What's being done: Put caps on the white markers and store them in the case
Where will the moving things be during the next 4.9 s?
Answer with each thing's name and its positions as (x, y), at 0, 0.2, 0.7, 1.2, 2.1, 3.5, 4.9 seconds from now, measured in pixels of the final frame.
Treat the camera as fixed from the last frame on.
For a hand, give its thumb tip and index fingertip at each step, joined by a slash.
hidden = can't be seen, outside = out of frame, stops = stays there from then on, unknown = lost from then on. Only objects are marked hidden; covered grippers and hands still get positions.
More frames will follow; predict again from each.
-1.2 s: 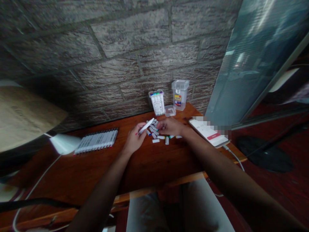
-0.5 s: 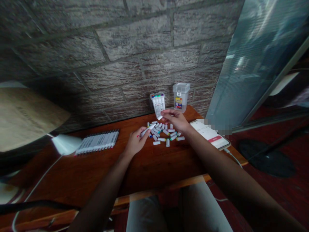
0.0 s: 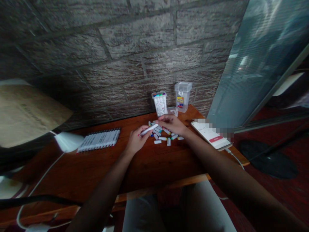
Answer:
white marker: (149, 130) (148, 130) (152, 126) (154, 126) (155, 126) (169, 123) (169, 130)
white marker cap: (163, 115) (163, 114) (165, 113) (162, 114) (165, 113) (171, 107) (170, 113)
right hand: (156, 122)/(158, 123) (155, 125)/(156, 124) (157, 117)/(161, 121) (164, 106)/(159, 114) (168, 104)/(158, 115) (172, 103)/(167, 107) (171, 102)/(172, 117)

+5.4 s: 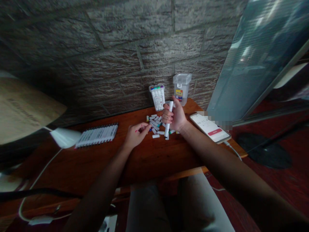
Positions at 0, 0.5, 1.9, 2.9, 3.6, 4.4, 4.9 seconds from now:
white marker: (168, 122) (168, 124) (168, 123) (166, 123) (165, 124) (163, 122) (163, 125)
white marker cap: (171, 106) (170, 107) (173, 107) (161, 107) (161, 109) stops
right hand: (173, 94)/(170, 109) (170, 97)/(170, 110) (172, 100)/(171, 109) (161, 103)/(158, 108) (158, 104)/(156, 105) (158, 106)/(157, 106) (156, 109)/(156, 103)

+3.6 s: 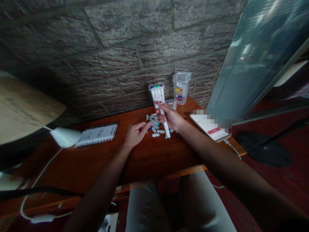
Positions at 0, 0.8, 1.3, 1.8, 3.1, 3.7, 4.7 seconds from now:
white marker: (165, 123) (162, 121) (162, 124) (167, 123) (167, 123) (162, 115) (149, 119)
white marker cap: (160, 108) (160, 106) (159, 108) (170, 106) (173, 106) (171, 104) (160, 106)
left hand: (150, 124)/(147, 133) (150, 124)/(148, 132) (150, 125)/(148, 132) (150, 125)/(148, 132) (150, 125)/(148, 132) (154, 127)/(155, 131) (149, 123)/(149, 127)
right hand: (158, 103)/(156, 104) (157, 105)/(157, 104) (156, 108)/(155, 101) (168, 96)/(171, 108) (172, 95)/(173, 107) (173, 94)/(170, 104) (156, 103)/(160, 109)

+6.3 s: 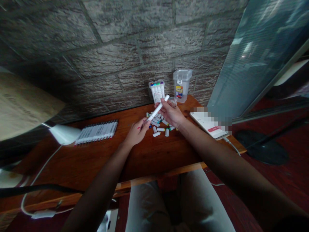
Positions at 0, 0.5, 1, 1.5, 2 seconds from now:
white marker: (155, 112) (159, 112) (163, 113) (168, 117) (166, 120)
white marker cap: (166, 99) (167, 97) (169, 97) (176, 102) (173, 105)
left hand: (150, 122)/(151, 125) (152, 124)/(152, 127) (153, 125)/(153, 129) stops
right hand: (159, 99)/(161, 102) (162, 96)/(163, 99) (165, 94)/(165, 96) (177, 90)/(173, 102) (172, 94)/(172, 106)

